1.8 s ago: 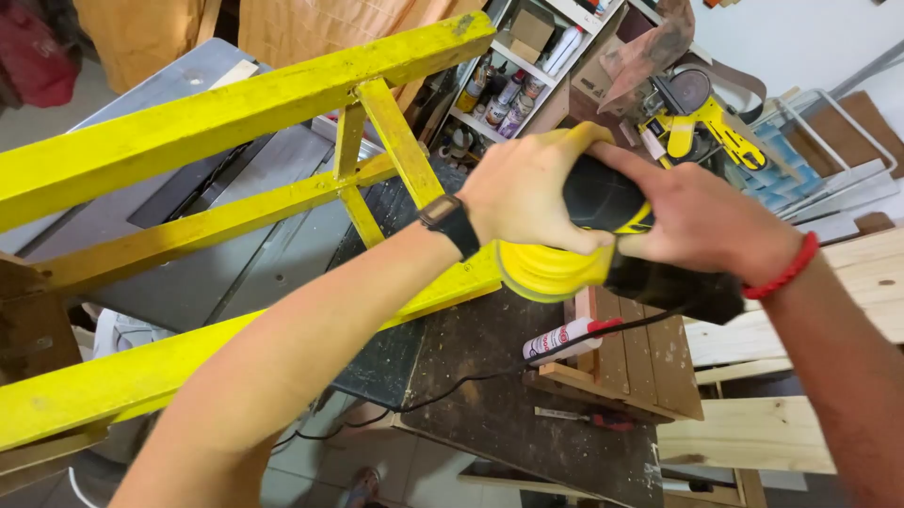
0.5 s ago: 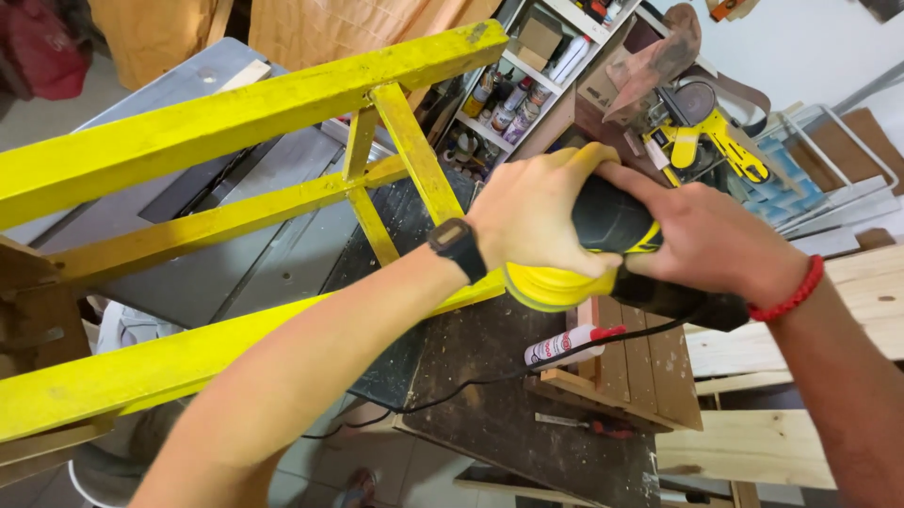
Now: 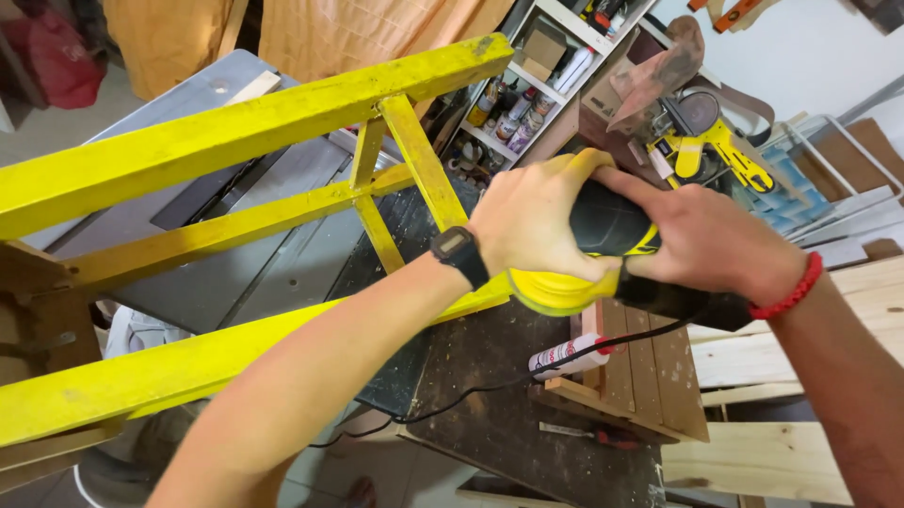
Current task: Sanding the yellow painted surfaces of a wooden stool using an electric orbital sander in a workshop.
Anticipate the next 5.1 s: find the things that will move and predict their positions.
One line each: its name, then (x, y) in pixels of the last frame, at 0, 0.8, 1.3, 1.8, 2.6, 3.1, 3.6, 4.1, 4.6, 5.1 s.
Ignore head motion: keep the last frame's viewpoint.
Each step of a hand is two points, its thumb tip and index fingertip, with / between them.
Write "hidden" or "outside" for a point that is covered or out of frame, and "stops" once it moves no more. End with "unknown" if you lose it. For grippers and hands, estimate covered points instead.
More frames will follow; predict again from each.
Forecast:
yellow and black orbital sander: (610, 246) (581, 239) (575, 244) (583, 245) (549, 244) (570, 241) (591, 232) (553, 238) (519, 237) (600, 269)
left hand: (612, 263)/(605, 180) (589, 259)/(584, 172) (581, 262)/(577, 178) (596, 263)/(590, 177) (567, 260)/(551, 166) (592, 254)/(573, 165) (604, 250)/(595, 152) (561, 256)/(545, 159) (538, 254)/(519, 163) (615, 293)/(595, 194)
right hand: (619, 261)/(592, 172) (592, 256)/(564, 172) (585, 260)/(555, 180) (597, 261)/(562, 181) (565, 263)/(530, 178) (585, 260)/(545, 175) (610, 249)/(574, 176) (573, 249)/(531, 171) (528, 262)/(503, 168) (604, 291)/(579, 197)

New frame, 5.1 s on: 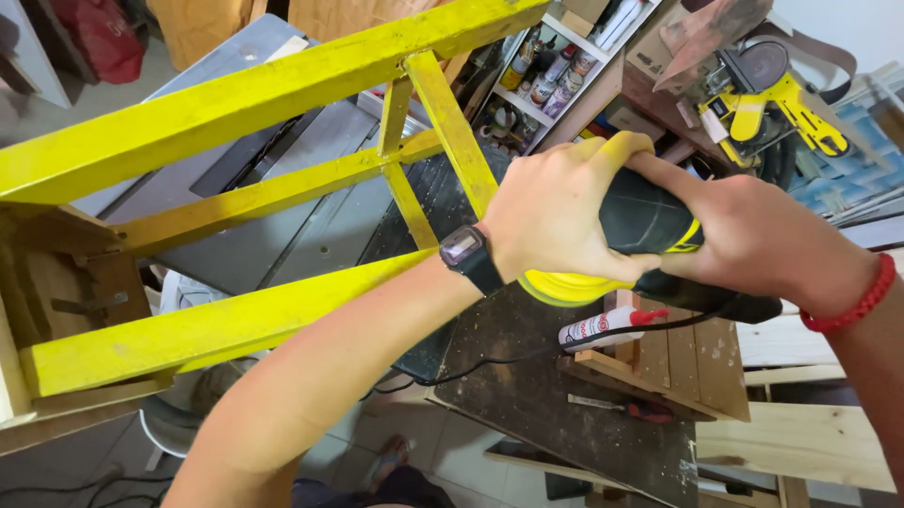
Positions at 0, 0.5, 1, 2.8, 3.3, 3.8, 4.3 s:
yellow and black orbital sander: (643, 237) (605, 242) (554, 241) (555, 226) (547, 222) (531, 214) (523, 210)
left hand: (659, 263)/(641, 152) (613, 270)/(599, 159) (563, 270)/(545, 164) (727, 269)/(677, 174) (702, 264)/(647, 163) (694, 254)/(636, 156) (690, 257)/(620, 147)
right hand: (646, 261)/(622, 158) (618, 266)/(584, 164) (583, 262)/(531, 169) unknown

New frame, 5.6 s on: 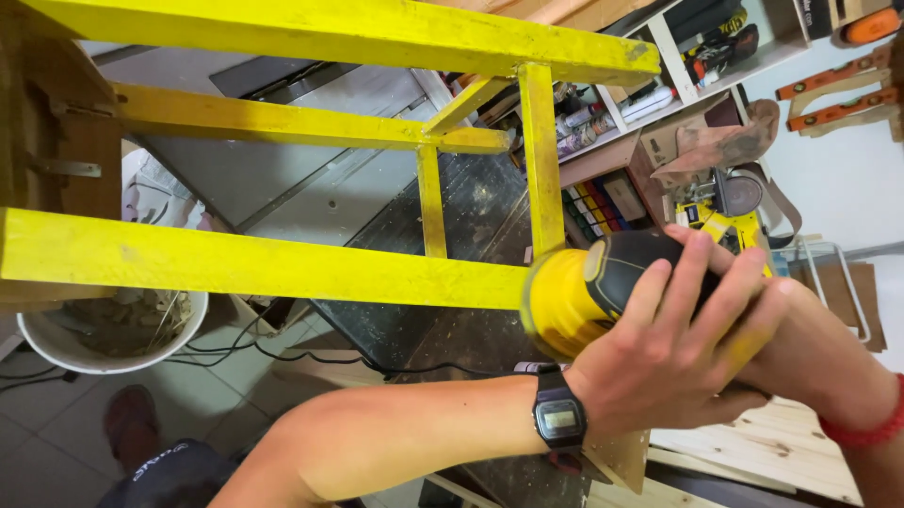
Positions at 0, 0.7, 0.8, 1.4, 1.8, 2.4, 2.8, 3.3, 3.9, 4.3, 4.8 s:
yellow and black orbital sander: (616, 285) (615, 288) (618, 287) (613, 285) (616, 280) (531, 257) (493, 281) (604, 283) (496, 265) (349, 247) (526, 263)
left hand: (780, 387)/(780, 285) (785, 389)/(781, 289) (779, 386)/(786, 288) (780, 383)/(774, 284) (770, 370)/(780, 279) (696, 355)/(699, 239) (528, 335)/(555, 164) (647, 328)/(666, 210) (531, 312)/(555, 176) (376, 287)/(401, 132) (569, 301)/(572, 160)
right hand: (691, 325)/(649, 269) (688, 325)/(656, 271) (692, 335)/(656, 271) (680, 316)/(649, 263) (683, 322)/(640, 272) (620, 290)/(600, 240) (502, 311)/(477, 190) (602, 312)/(600, 221) (500, 299)/(482, 190) (376, 280)/(327, 133) (534, 297)/(515, 160)

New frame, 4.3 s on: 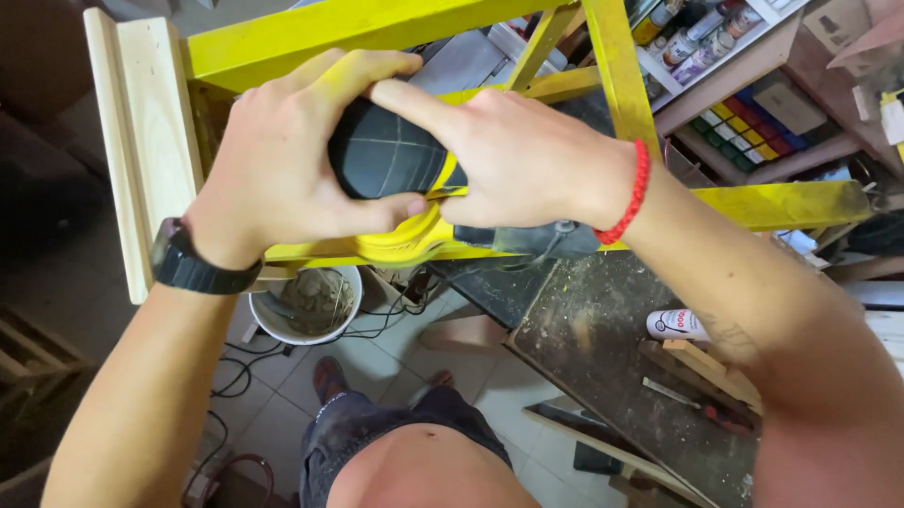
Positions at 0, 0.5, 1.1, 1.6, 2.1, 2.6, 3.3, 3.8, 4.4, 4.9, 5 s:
yellow and black orbital sander: (403, 176) (571, 165) (613, 178) (648, 144) (655, 129) (630, 145) (654, 132) (654, 122) (658, 112) (596, 103) (593, 111)
yellow wooden stool: (438, 99) (438, 99) (355, 124) (345, 107) (332, 109) (319, 102) (347, 89) (378, 57) (378, 67) stops
left hand: (425, 202)/(417, 67) (604, 184)/(581, 43) (321, 249)/(266, 192) (329, 224)/(275, 172) (322, 220)/(272, 167) (266, 243)/(119, 191) (167, 236)/(151, 204) (168, 144)/(153, 123) (155, 86)/(134, 55) (654, 51)/outside (642, 77)/outside
right hand: (435, 205)/(373, 90) (597, 203)/(551, 70) (693, 194)/(602, 87) (735, 161)/(638, 50) (714, 153)/(665, 30) (684, 174)/(634, 53) (712, 162)/(675, 30) (719, 145)/(694, 15) (727, 132)/(675, 5) (664, 101)/outside (639, 104)/(610, 13)

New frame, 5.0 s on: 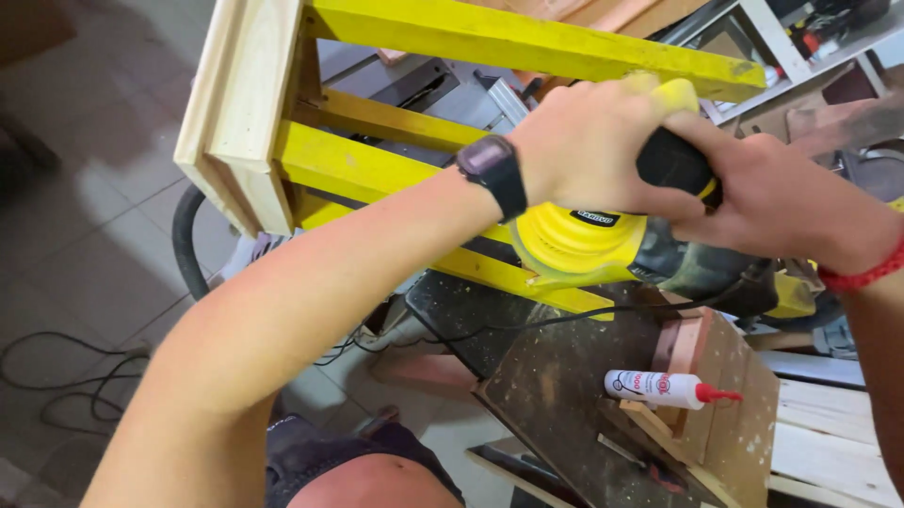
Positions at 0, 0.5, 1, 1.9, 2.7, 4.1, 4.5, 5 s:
yellow and black orbital sander: (636, 223) (513, 191) (532, 172) (654, 230) (700, 235) (809, 248) (803, 246) (808, 259)
left hand: (697, 214)/(676, 134) (568, 167)/(554, 95) (571, 128)/(545, 90) (729, 196)/(706, 156) (755, 181)/(746, 153) (866, 349)/outside (878, 349)/outside (881, 344)/outside
right hand: (673, 222)/(655, 139) (555, 194)/(519, 81) (550, 186)/(539, 62) (669, 246)/(684, 131) (718, 242)/(734, 135) (868, 273)/(824, 214) (877, 271)/(834, 187) (883, 286)/(832, 200)

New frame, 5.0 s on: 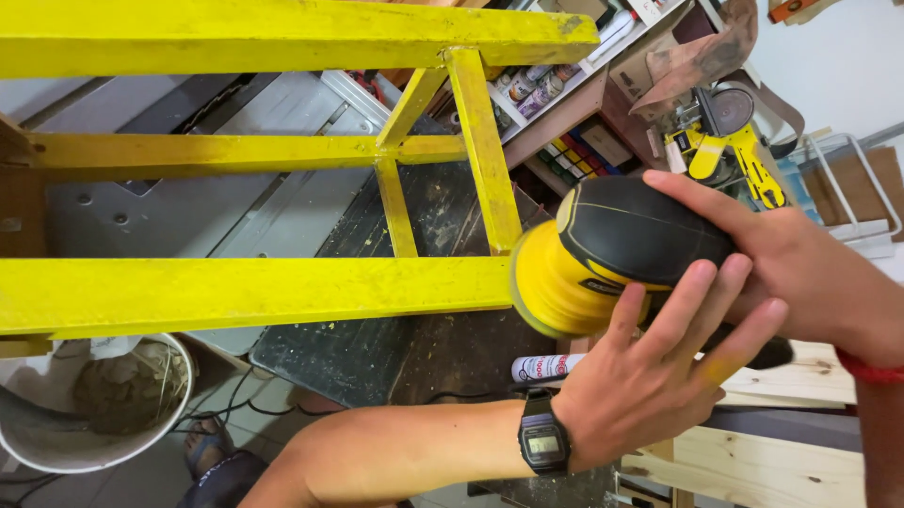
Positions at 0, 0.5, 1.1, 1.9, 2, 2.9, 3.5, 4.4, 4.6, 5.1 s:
yellow and black orbital sander: (629, 257) (638, 263) (637, 266) (637, 256) (642, 266) (634, 261) (615, 259) (647, 297) (648, 277) (632, 290)
left hand: (707, 352)/(774, 303) (704, 356)/(776, 309) (702, 362)/(776, 316) (710, 369)/(776, 316) (704, 368)/(777, 318) (700, 385)/(762, 320) (692, 384)/(750, 315) (684, 325)/(733, 176) (670, 309)/(675, 212) (658, 306)/(657, 207)
right hand: (705, 275)/(645, 181) (708, 272)/(654, 182) (713, 273)/(656, 186) (711, 275)/(667, 180) (709, 268)/(662, 183) (697, 276)/(660, 178) (686, 276)/(651, 174) (690, 316)/(673, 202) (694, 302)/(663, 179) (675, 302)/(645, 180)

